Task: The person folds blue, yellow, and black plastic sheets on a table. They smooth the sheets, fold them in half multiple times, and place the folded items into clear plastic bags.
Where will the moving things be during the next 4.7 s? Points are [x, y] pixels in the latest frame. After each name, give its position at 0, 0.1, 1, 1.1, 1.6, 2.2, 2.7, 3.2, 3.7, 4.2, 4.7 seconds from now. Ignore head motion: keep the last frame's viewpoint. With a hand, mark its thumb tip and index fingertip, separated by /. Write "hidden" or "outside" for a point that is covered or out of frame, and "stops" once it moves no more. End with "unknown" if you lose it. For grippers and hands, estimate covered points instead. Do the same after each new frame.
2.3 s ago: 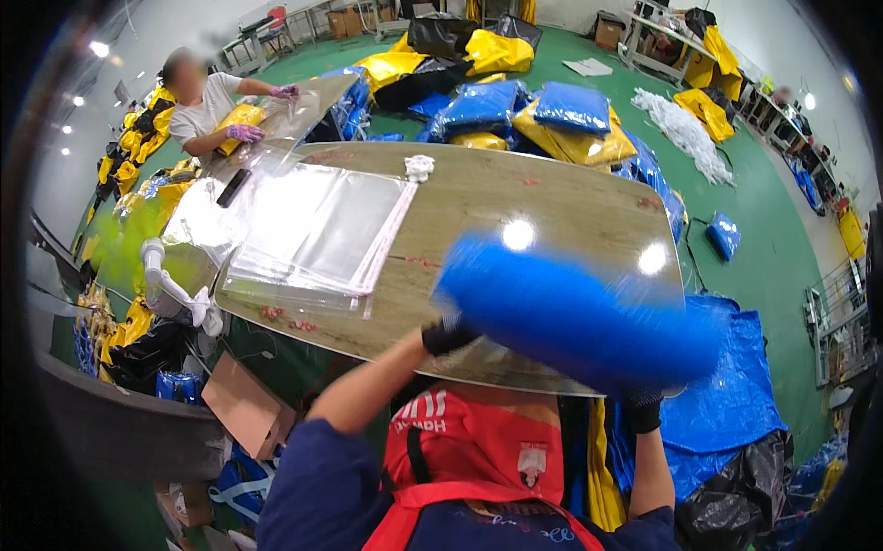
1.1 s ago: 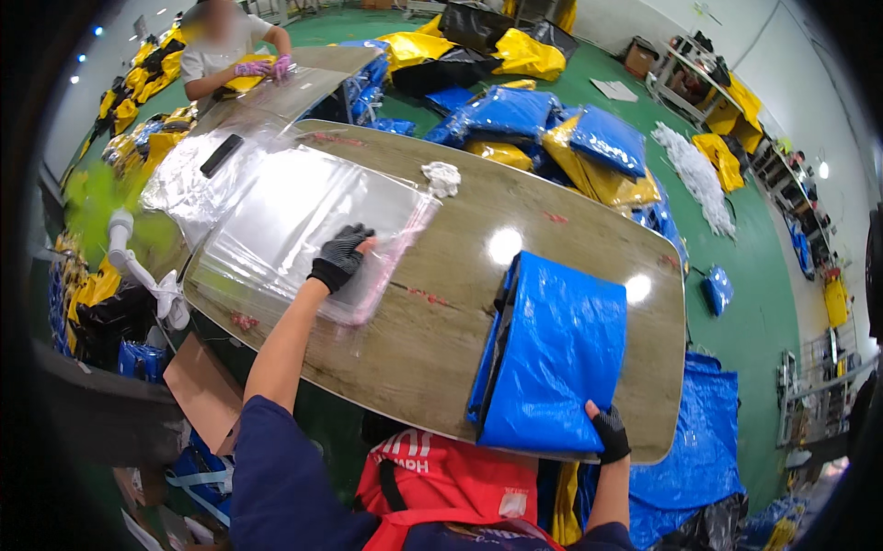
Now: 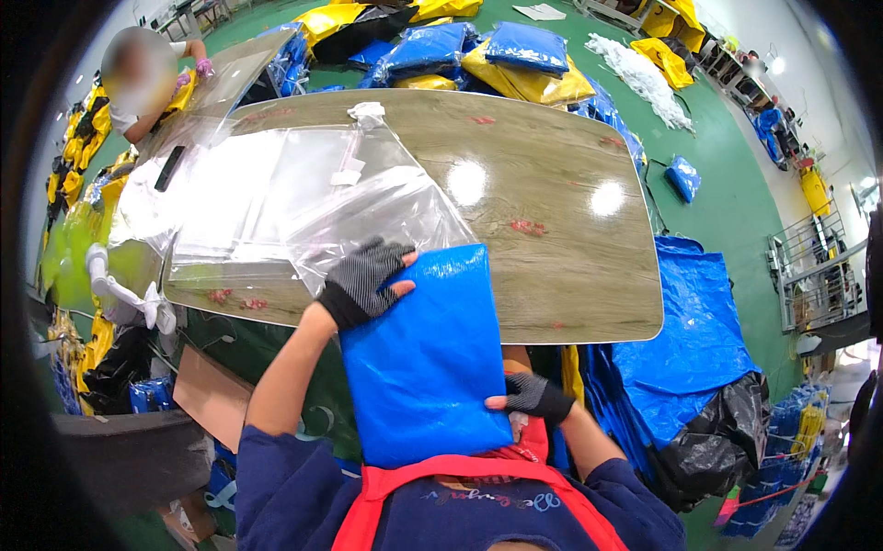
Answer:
folded blue plastic sheet: [425, 355] [434, 357] [420, 350] [417, 348] [419, 347] [398, 348] [470, 364] [484, 371] [494, 377] [499, 379] [470, 381]
clear plastic bag: [386, 227] [396, 223] [372, 215] [372, 214] [377, 218] [373, 226] [483, 253] [500, 302] [503, 314] [514, 322] [489, 330]
left hand: [416, 282]/[418, 252] [416, 287]/[418, 259] [399, 290]/[387, 264] [399, 290]/[385, 264] [385, 292]/[374, 266] [317, 279]/[287, 256] [418, 351]/[420, 345] [438, 369]/[423, 342] [419, 356]/[418, 362] [447, 367]/[436, 328] [402, 332]/[419, 325]
right hand: [491, 386]/[486, 370] [501, 363]/[498, 352] [462, 232]/[468, 237] [465, 233]/[471, 235] [465, 266]/[477, 274] [441, 293]/[448, 257] [528, 385]/[529, 372] [530, 419]/[519, 382] [551, 363]/[550, 340] [571, 357]/[550, 335] [530, 406]/[525, 364]

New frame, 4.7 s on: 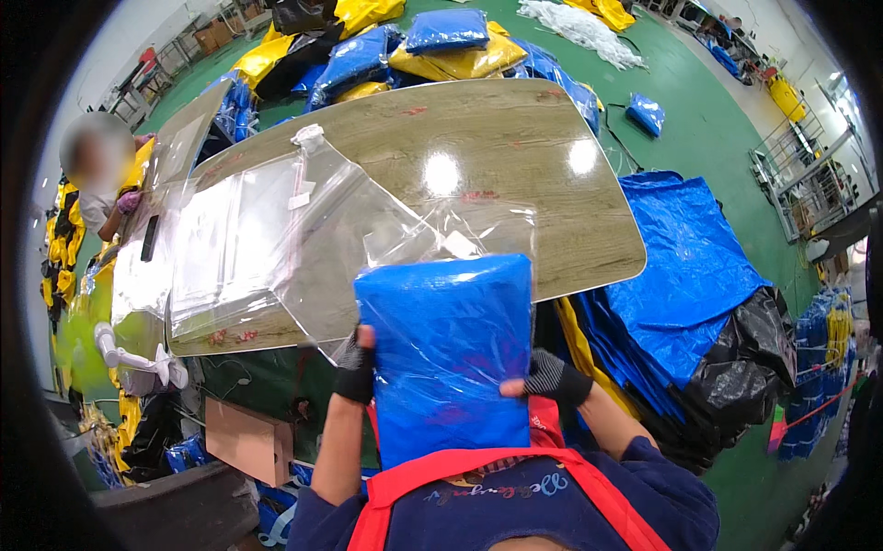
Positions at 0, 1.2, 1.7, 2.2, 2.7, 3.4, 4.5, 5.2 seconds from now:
folded blue plastic sheet: [448, 358] [446, 355] [440, 297] [488, 245] [545, 118] [541, 191] [451, 328] [459, 309]
clear plastic bag: [448, 303] [442, 324] [426, 266] [482, 239] [537, 79] [541, 191] [448, 309] [454, 294]
left hand: [371, 326]/[393, 318] [384, 288]/[385, 287] [399, 368]/[388, 338] [503, 293]/[516, 201] [499, 206]/[490, 178] [534, 229]/[535, 140] [352, 195]/[382, 218] [390, 212]/[401, 212]
right hand: [511, 369]/[500, 330] [484, 292]/[484, 282] [565, 357]/[543, 303] [521, 305]/[557, 250] [651, 211]/[627, 193] [574, 246]/[605, 200] [513, 198]/[510, 208] [397, 203]/[406, 196]

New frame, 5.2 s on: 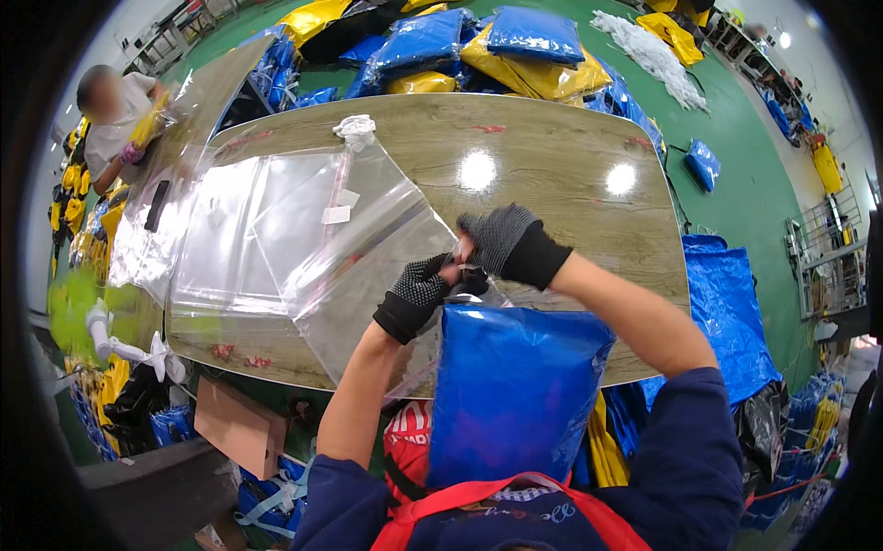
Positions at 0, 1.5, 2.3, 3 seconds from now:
folded blue plastic sheet: [513, 393] [529, 405] [526, 300] hidden
clear plastic bag: [510, 375] [530, 401] [534, 291] hidden
large blue and black plastic sheet: [724, 317] [724, 317] [724, 317] [732, 354]
left hand: [458, 267]/[468, 262] [488, 278]/[478, 244] [472, 256]/[451, 214] [466, 272]/[460, 254]
right hand: [465, 250]/[476, 241] [608, 367]/[605, 337] [695, 368]/[680, 365] [697, 317]/[684, 321]

